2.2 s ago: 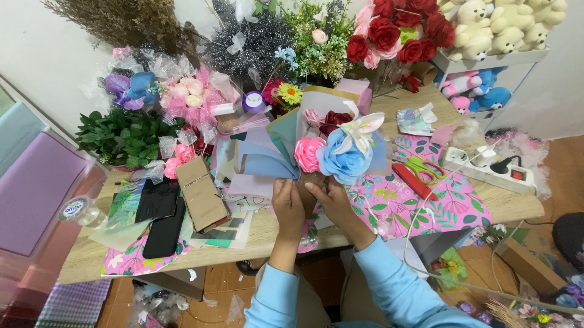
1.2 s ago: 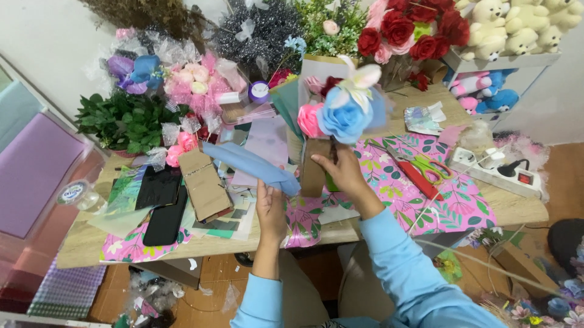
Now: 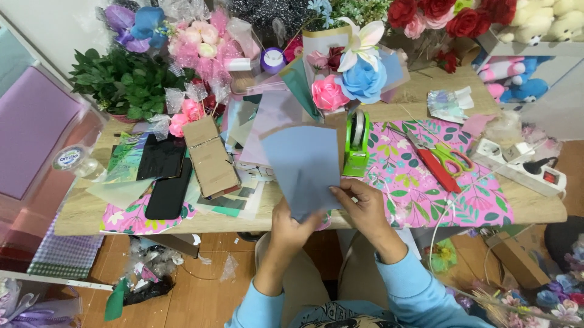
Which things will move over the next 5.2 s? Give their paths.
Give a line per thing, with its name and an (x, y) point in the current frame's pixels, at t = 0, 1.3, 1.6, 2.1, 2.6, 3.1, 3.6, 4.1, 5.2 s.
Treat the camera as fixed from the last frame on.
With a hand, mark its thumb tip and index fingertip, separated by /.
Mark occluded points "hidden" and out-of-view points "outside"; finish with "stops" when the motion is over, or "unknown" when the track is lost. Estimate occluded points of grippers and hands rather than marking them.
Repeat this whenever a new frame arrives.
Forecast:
blue wrapping sheet with gold edge: (305, 169) (316, 165) (318, 162) (307, 165) (306, 169) (301, 171) (309, 177) (312, 153) (326, 159)
left hand: (322, 206)/(308, 183) (320, 201)/(314, 185) (314, 190)/(306, 178) (315, 190)/(309, 182) (319, 196)/(317, 191) (319, 195)/(316, 188) (322, 199)/(320, 194) (325, 201)/(323, 196) (318, 195)/(312, 192)
right hand: (334, 189)/(334, 188) (345, 189)/(355, 171) (338, 190)/(341, 181) (324, 196)/(330, 192) (320, 192)/(330, 190) (331, 196)/(325, 196) (324, 197)/(328, 188) (326, 182)/(329, 178) (332, 193)/(332, 188)

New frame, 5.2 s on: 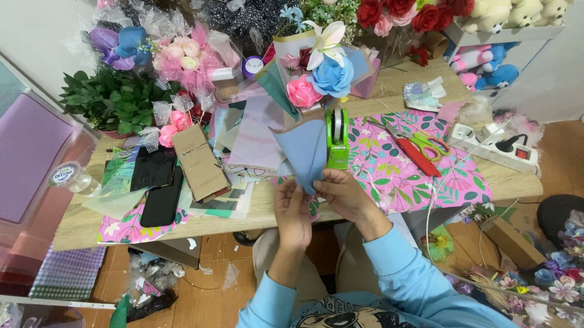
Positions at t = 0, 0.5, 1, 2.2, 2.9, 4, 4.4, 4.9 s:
bouquet with blue and pink roses, white lily and cardboard handle: (318, 87) (318, 87) (318, 87) (318, 87) (318, 87) (330, 100) (331, 108) (323, 116)
blue wrapping sheet with gold edge: (304, 152) (294, 162) (295, 156) (283, 149) (266, 138) (265, 129) (263, 137) (285, 131)
left hand: (300, 187)/(294, 184) (308, 186)/(306, 184) (310, 187)/(303, 179) (311, 167)/(310, 171) (292, 156)/(293, 161) (287, 149)/(285, 153) (281, 161)/(278, 163) (288, 158)/(286, 161)
right hand: (312, 183)/(312, 179) (310, 185)/(311, 179) (309, 179)/(308, 171) (309, 164)/(307, 156) (318, 139)/(329, 119) (312, 151)/(321, 131) (316, 157)/(324, 136) (303, 165)/(315, 151)

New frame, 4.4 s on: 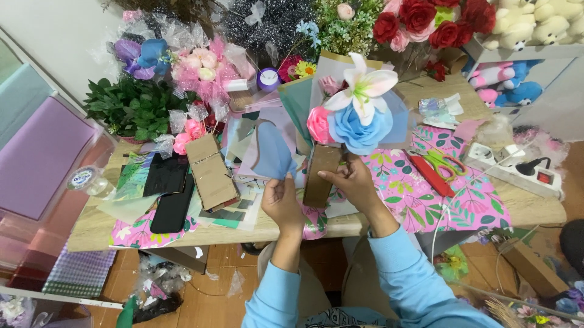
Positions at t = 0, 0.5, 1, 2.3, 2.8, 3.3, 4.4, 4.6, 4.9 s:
bouquet with blue and pink roses, white lily and cardboard handle: (341, 126) (332, 135) (323, 105) (329, 129) (329, 134) (332, 127) (376, 146) (392, 150) (404, 159)
blue wrapping sheet with gold edge: (272, 152) (294, 147) (269, 152) (273, 138) (287, 137) (288, 134) (326, 139) (342, 139) (350, 147)
left hand: (288, 176)/(286, 178) (295, 174)/(293, 177) (290, 177)/(287, 179) (302, 152)/(303, 155) (303, 166)/(306, 166) (304, 170)/(301, 158) (341, 177)/(333, 171) (341, 181)/(340, 168) (350, 182)/(348, 175)
right hand: (324, 174)/(333, 153) (311, 183)/(323, 168) (310, 155)/(329, 141) (314, 171)/(324, 159) (322, 177)/(331, 173) (321, 173)/(327, 157) (345, 189)/(349, 177) (346, 188)/(351, 182) (350, 193)/(360, 191)

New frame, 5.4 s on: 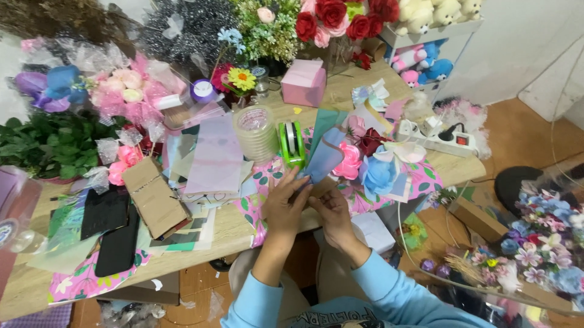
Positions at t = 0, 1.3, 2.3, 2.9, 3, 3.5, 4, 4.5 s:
blue wrapping sheet with gold edge: (325, 157) (320, 176) (319, 175) (335, 168) (335, 167) (334, 169) (332, 169) (327, 155)
right hand: (308, 196)/(313, 186) (299, 151)/(307, 151) (299, 148)/(306, 145) (325, 192)/(326, 195) (325, 195)/(325, 199) (318, 193)/(318, 195) (315, 192)/(315, 193) (315, 187)/(319, 189)

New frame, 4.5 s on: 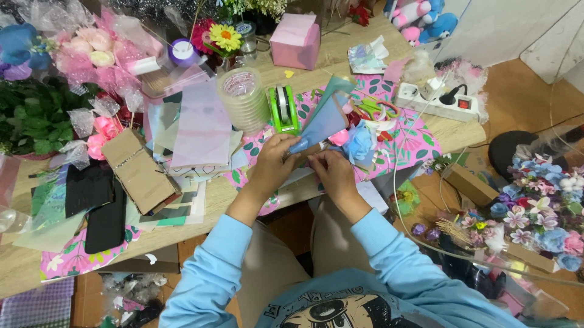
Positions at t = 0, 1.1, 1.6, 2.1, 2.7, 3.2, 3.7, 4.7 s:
bouquet with blue and pink roses, white lily and cardboard handle: (343, 133) (347, 129) (345, 122) (343, 120) (340, 119) (338, 119) (338, 135) (337, 143)
blue wrapping sheet with gold edge: (323, 124) (327, 116) (319, 113) (315, 120) (312, 123) (308, 118) (320, 144) (318, 149)
left hand: (298, 155)/(301, 140) (302, 152)/(310, 138) (297, 149)/(306, 140) (295, 147)/(302, 142) (292, 145)/(299, 140) (292, 147)/(297, 143) (300, 153)/(296, 145) (296, 158)/(292, 146)
right hand: (311, 159)/(314, 161) (320, 160)/(321, 162) (315, 154)/(314, 156) (314, 150)/(313, 151) (311, 148)/(311, 151) (307, 150)/(306, 147) (303, 152)/(299, 154) (308, 172)/(305, 167)

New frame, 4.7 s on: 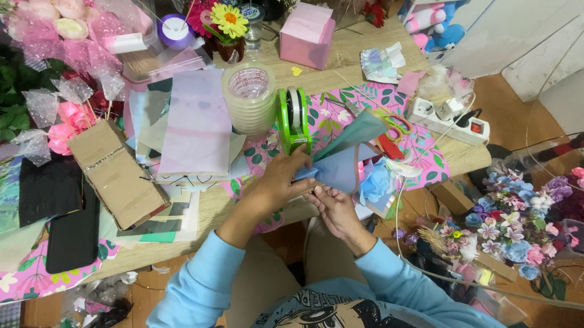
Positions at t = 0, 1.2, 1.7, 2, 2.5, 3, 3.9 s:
bouquet with blue and pink roses, white lily and cardboard handle: (358, 166) (360, 173) (360, 181) (355, 192) (342, 173) (337, 223) (324, 254)
blue wrapping sheet with gold edge: (336, 169) (333, 177) (341, 201) (343, 219) (298, 208) (277, 276) (270, 320)
left hand: (317, 183)/(312, 168) (314, 191)/(307, 172) (316, 203)/(307, 185) (317, 229)/(300, 206) (312, 233)/(295, 210) (365, 293)/(315, 246) outside/(305, 290)
right hand: (318, 189)/(314, 184) (317, 187)/(317, 178) (318, 204)/(317, 202) (318, 215)/(317, 214) (315, 222)/(327, 228) (321, 279)/(335, 266) (323, 301)/(333, 287)

